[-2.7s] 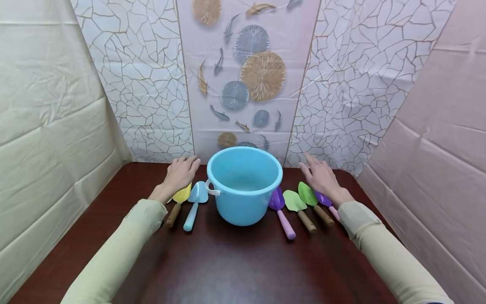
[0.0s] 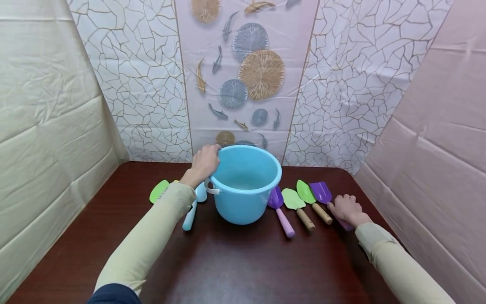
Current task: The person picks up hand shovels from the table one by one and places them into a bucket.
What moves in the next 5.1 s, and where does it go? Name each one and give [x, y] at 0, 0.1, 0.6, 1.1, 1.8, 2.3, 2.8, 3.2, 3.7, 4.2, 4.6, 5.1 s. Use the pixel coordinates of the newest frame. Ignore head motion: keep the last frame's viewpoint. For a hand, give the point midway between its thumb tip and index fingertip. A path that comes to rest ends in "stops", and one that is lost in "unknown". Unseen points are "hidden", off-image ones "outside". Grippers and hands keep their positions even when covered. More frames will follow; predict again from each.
purple square shovel with pink handle: [328, 202] [328, 202] [328, 203] [330, 202] [327, 190] [326, 182] [320, 171] [314, 165] [307, 159] [293, 155] [282, 156] [274, 159]
right hand: [337, 203] [338, 204] [336, 209] [338, 207] [336, 195] [335, 187] [329, 176] [323, 169] [317, 163] [303, 160] [292, 160] [286, 164]

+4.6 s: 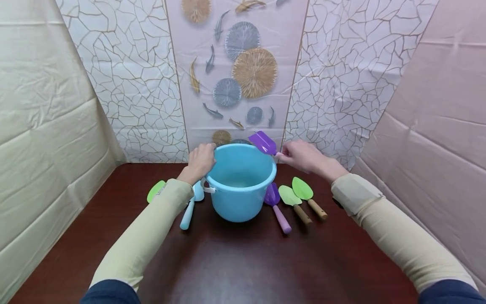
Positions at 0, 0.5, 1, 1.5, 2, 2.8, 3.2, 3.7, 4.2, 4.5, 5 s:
purple square shovel with pink handle: [275, 154] [267, 156] [258, 163] [251, 169] [248, 172] [246, 175] [244, 176] [242, 178] [243, 181] stops
right hand: [286, 158] [280, 161] [269, 165] [263, 169] [259, 171] [255, 174] [253, 176] [251, 178] [251, 180] stops

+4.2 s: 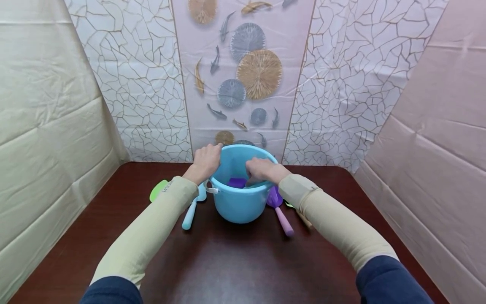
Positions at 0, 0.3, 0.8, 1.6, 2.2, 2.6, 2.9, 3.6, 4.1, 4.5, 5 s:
right hand: [254, 181] [255, 182] [254, 185] [257, 182] [255, 183] [256, 162] [270, 142] [305, 171] [313, 196] [316, 204] [318, 205]

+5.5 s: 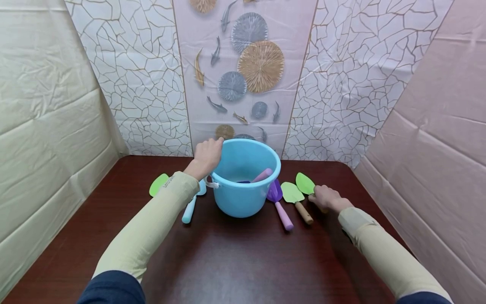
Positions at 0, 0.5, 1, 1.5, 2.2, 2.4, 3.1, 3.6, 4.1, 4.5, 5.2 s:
bright green pointed shovel with wooden handle: [313, 193] [310, 189] [307, 180] [303, 172] [300, 161] [299, 159] [295, 150] [286, 147] [278, 147] [271, 152] [257, 159]
right hand: [318, 199] [316, 194] [314, 188] [311, 180] [308, 169] [308, 167] [305, 157] [294, 154] [286, 153] [280, 157] [266, 162]

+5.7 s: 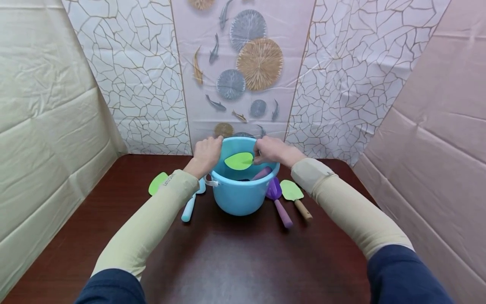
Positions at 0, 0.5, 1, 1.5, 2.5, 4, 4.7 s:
bright green pointed shovel with wooden handle: [253, 159] [253, 162] [254, 165] [252, 167] [252, 171] [250, 173] [251, 175]
right hand: [263, 161] [264, 162] [263, 166] [262, 167] [260, 168] [256, 168] [290, 136]

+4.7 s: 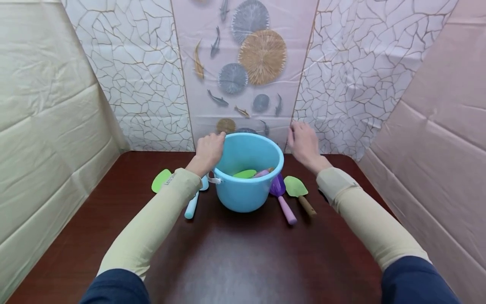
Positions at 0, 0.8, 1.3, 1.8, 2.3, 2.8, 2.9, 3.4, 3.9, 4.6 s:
pale green leaf shovel with wooden handle: [300, 196] [300, 196] [301, 197] [307, 187] [310, 172] [313, 159] [312, 156] [308, 144] [297, 139] [276, 142]
right hand: [294, 132] [304, 195] [306, 199] [314, 191] [316, 178] [317, 166] [316, 163] [311, 152] [301, 146] [282, 149]

